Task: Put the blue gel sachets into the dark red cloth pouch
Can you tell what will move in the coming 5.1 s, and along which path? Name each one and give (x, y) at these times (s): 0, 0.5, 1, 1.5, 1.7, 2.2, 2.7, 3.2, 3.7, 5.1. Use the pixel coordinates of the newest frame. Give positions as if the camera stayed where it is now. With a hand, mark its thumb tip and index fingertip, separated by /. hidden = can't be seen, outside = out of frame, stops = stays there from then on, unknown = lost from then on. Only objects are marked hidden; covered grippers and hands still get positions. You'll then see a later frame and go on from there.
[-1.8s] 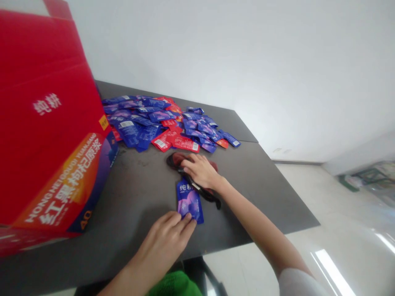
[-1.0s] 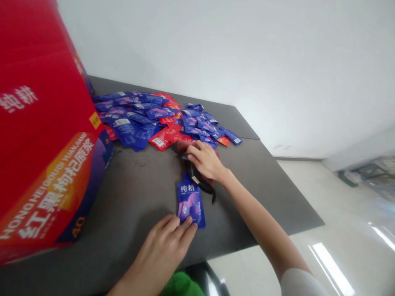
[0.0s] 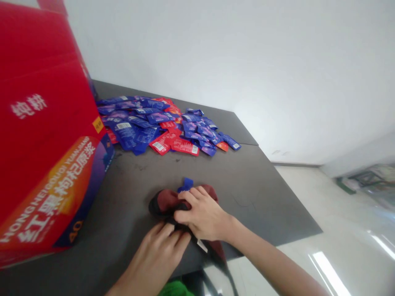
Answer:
dark red and black cloth: (185, 210) (189, 207) (199, 180) (196, 172) (187, 206) (200, 176) (195, 170) (194, 184) (316, 183) (298, 190)
blue gel sachet: (186, 196) (185, 204) (187, 210) (188, 211) (184, 209) (187, 211) (188, 209) (185, 209) (169, 199) (173, 182)
left hand: (177, 241)/(189, 236) (176, 242)/(188, 234) (171, 241)/(189, 234) (168, 244)/(190, 233) (168, 245)/(187, 236) (166, 243)/(189, 232) (169, 243)/(189, 231) (167, 241)/(183, 230) (193, 212)/(184, 187) (197, 192)/(190, 183)
right hand: (183, 219)/(178, 220) (191, 209)/(185, 209) (192, 180)/(189, 179) (192, 169)/(189, 168) (190, 208)/(184, 207) (195, 169)/(192, 168) (190, 168)/(187, 167) (186, 186)/(183, 186) (333, 185)/(331, 179) (316, 189)/(314, 182)

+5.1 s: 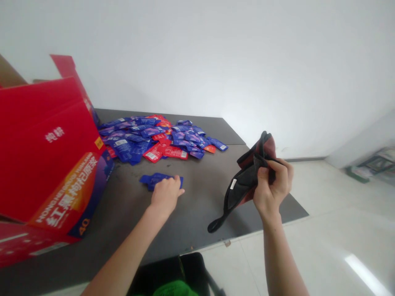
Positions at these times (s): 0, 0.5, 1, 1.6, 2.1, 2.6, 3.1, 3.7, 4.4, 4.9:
dark red and black cloth: (253, 171) (173, 204) (159, 207) (150, 207) (153, 177) (162, 172) (164, 174) (238, 164) (261, 174) (273, 178)
blue gel sachet: (162, 182) (156, 194) (163, 195) (162, 195) (162, 210) (162, 209) (162, 208) (164, 211) (163, 192) (127, 190)
left hand: (182, 188)/(177, 182) (147, 227)/(167, 216) (143, 236)/(164, 227) (140, 236)/(163, 228) (139, 238)/(164, 227) (140, 235)/(163, 226) (140, 236)/(164, 226) (171, 203)/(167, 189) (177, 183)/(170, 167) (144, 179)/(140, 167)
right hand: (263, 168)/(263, 163) (166, 205)/(161, 204) (159, 206)/(152, 208) (150, 206)/(145, 209) (148, 182)/(145, 182) (156, 167)/(156, 168) (155, 177)/(152, 177) (248, 158)/(246, 154) (276, 171)/(275, 164) (292, 177)/(290, 170)

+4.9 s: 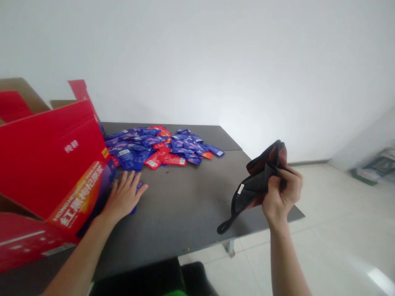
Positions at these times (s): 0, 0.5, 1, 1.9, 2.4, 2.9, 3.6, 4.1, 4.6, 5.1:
dark red and black cloth: (259, 178) (287, 189) (265, 188) (217, 192) (179, 204) (168, 215) (175, 218) (169, 215) (181, 186) (181, 182)
blue gel sachet: hidden hidden hidden (180, 212) (172, 208) (171, 207) (172, 208) (173, 207) (174, 213) (174, 213)
left hand: (144, 185)/(141, 174) (188, 144)/(187, 141) (198, 144)/(196, 141) (173, 232)/(174, 215) (163, 235)/(178, 227) (160, 239)/(174, 235) (158, 240)/(174, 234) (155, 237)/(171, 236) (157, 238)/(174, 231) (157, 238)/(174, 231)
right hand: (275, 176)/(273, 169) (301, 188)/(307, 187) (277, 186)/(279, 184) (224, 180)/(219, 177) (169, 203)/(165, 201) (161, 223)/(158, 218) (171, 217)/(168, 218) (167, 216)/(164, 216) (176, 177)/(173, 177) (176, 176)/(174, 177)

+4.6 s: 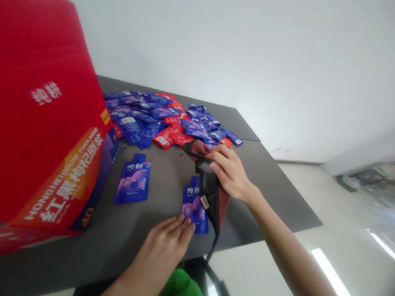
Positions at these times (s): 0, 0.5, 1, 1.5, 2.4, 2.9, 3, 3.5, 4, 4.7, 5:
dark red and black cloth: (210, 179) (204, 171) (200, 168) (232, 179) (205, 180) (190, 161) (188, 172) (187, 161) (186, 162) (195, 158) (236, 163)
blue gel sachet: (195, 207) (196, 208) (196, 205) (179, 199) (183, 190) (180, 194) (177, 194) (180, 194) (181, 194) (185, 191) (188, 205)
left hand: (176, 234)/(194, 227) (174, 234)/(194, 227) (181, 223)/(194, 219) (158, 236)/(157, 207) (171, 214)/(178, 201) (163, 221)/(180, 210) (163, 221)/(178, 210) (166, 221)/(179, 209) (166, 222)/(181, 210) (174, 202)/(181, 194) (155, 212)/(149, 185)
right hand: (205, 166)/(199, 165) (199, 163)/(194, 162) (196, 167)/(191, 165) (240, 163)/(232, 158) (202, 168)/(194, 165) (184, 157)/(178, 155) (184, 163)/(178, 162) (182, 156)/(177, 155) (178, 163)/(171, 162) (194, 148)/(188, 146) (247, 148)/(238, 143)

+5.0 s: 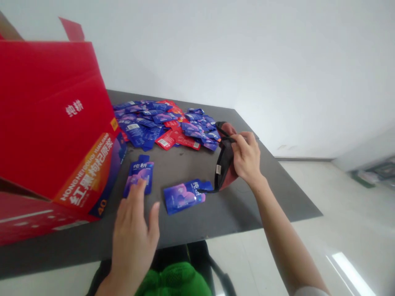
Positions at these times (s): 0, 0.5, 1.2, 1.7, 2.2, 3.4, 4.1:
dark red and black cloth: (226, 158) (314, 176) (287, 182) (265, 179) (261, 178) (189, 191) (191, 195)
blue gel sachet: (139, 178) (139, 178) (125, 181) hidden hidden (125, 178) (125, 178)
blue gel sachet: (184, 196) (172, 172) (143, 176) (147, 177) stops
blue gel sachet: hidden hidden hidden hidden (202, 124) (192, 182) (188, 191)
left hand: (156, 201)/(150, 178) (182, 179)/(185, 166) (161, 170)/(151, 157) (200, 131)/(195, 128) (205, 123)/(197, 125) (176, 205)/(187, 199) (179, 217)/(187, 211)
right hand: (235, 143)/(228, 139) (353, 174)/(336, 167) (309, 176)/(302, 165) (287, 174)/(283, 165) (277, 175)/(275, 166) (183, 189)/(180, 191) (184, 193)/(177, 191)

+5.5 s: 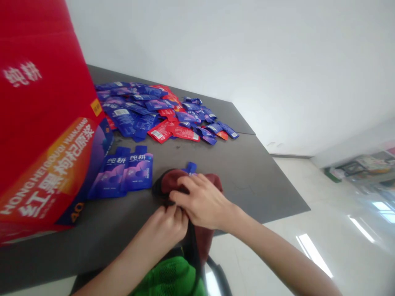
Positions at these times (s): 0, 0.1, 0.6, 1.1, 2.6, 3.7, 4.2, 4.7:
dark red and black cloth: (191, 201) (188, 200) (187, 188) (194, 154) (183, 192) (184, 189) (192, 167) (212, 147)
blue gel sachet: (188, 187) (187, 188) (184, 188) (192, 198) (184, 188) hidden (190, 195) (193, 184)
left hand: (173, 216)/(179, 214) (174, 215)/(179, 213) (184, 222)/(189, 219) (178, 222)/(189, 212) (181, 224)/(188, 220) (176, 225)/(186, 220) (176, 226)/(188, 215) (186, 194)/(186, 196)
right hand: (183, 199)/(176, 194) (178, 199)/(170, 195) (192, 191)/(181, 186) (197, 147)/(192, 146) (187, 195)/(178, 195) (192, 184)/(181, 184) (194, 165)/(184, 163) (221, 139)/(212, 133)

